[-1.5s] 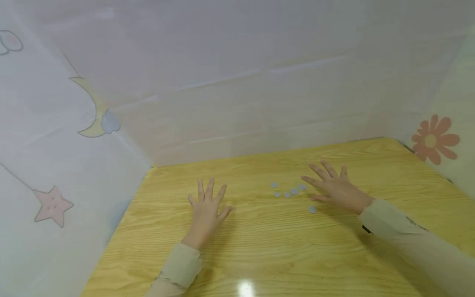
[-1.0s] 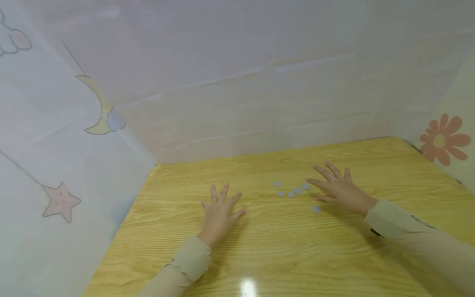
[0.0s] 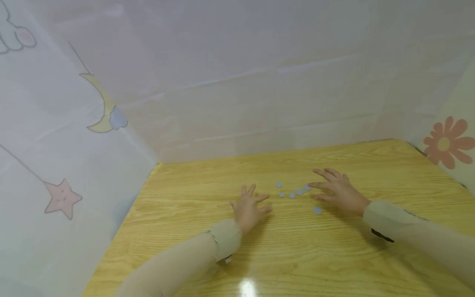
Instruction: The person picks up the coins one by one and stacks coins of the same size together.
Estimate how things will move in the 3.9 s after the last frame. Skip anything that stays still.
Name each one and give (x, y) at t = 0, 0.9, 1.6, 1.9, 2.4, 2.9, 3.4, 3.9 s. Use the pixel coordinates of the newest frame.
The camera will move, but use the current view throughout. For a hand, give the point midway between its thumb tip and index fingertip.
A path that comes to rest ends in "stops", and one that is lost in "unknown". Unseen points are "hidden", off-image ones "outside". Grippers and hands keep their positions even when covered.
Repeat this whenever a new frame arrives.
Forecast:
left hand: (276, 203) (293, 198) (301, 192) (303, 192) stops
right hand: (318, 194) (311, 195) (308, 194) (307, 194) stops

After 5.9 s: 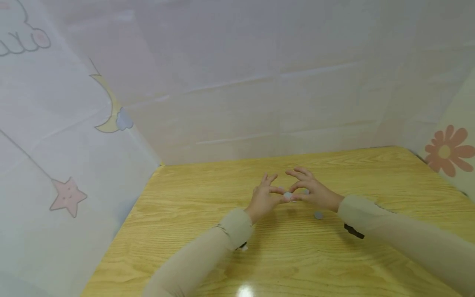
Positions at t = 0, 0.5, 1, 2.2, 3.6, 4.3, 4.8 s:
large silver coin: (288, 196) (280, 198) (271, 202) (258, 210) (250, 222) stops
left hand: (294, 198) (285, 201) (276, 204) (262, 213) (255, 225) stops
right hand: (296, 199) (286, 202) (278, 206) (265, 213) (257, 225) (256, 225) (262, 217)

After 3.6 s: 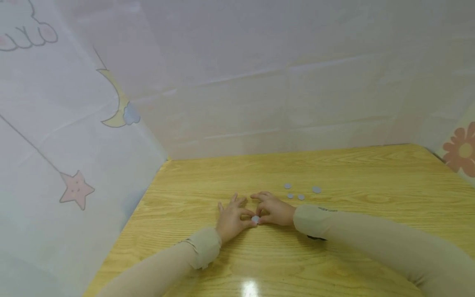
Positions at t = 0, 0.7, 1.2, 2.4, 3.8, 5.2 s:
right hand: (263, 223) (262, 223) (268, 215) (290, 209) (313, 199) (322, 193)

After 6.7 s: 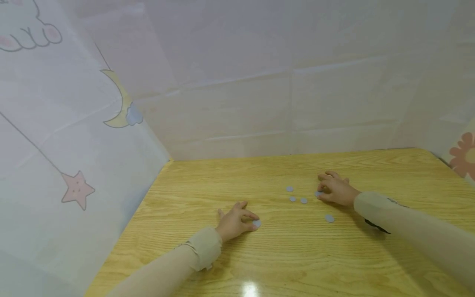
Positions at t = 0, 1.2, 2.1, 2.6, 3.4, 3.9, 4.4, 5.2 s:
large silver coin: (318, 194) (310, 197) (294, 204) (288, 208) (278, 212) (274, 215) (269, 218) (263, 222)
right hand: (324, 198) (316, 201) (300, 207) (294, 211) (283, 215) (279, 219) (274, 221) (269, 228)

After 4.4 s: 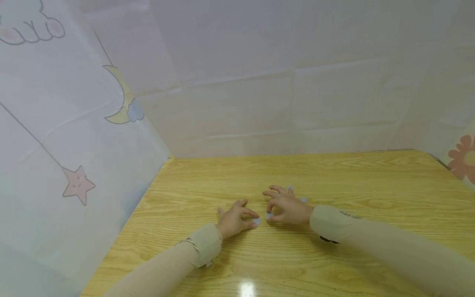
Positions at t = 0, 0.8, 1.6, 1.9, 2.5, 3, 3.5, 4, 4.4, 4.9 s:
large silver coin: (269, 216) (263, 221) (261, 221) (260, 221) stops
right hand: (273, 220) (268, 226) (271, 224) (270, 225) (268, 223) (267, 222) (267, 222) (265, 221) (271, 217) (284, 213)

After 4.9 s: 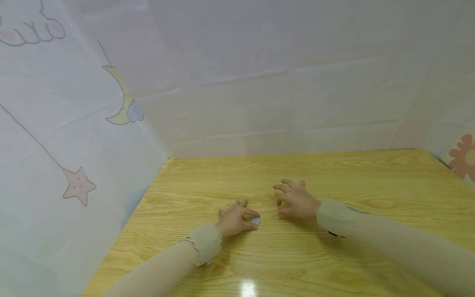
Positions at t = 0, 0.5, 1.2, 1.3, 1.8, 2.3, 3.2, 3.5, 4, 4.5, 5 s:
right hand: (283, 213) (294, 205) (300, 203) (301, 204) (305, 202) (310, 203) (318, 207) (322, 209) (327, 212) (332, 219) (333, 221)

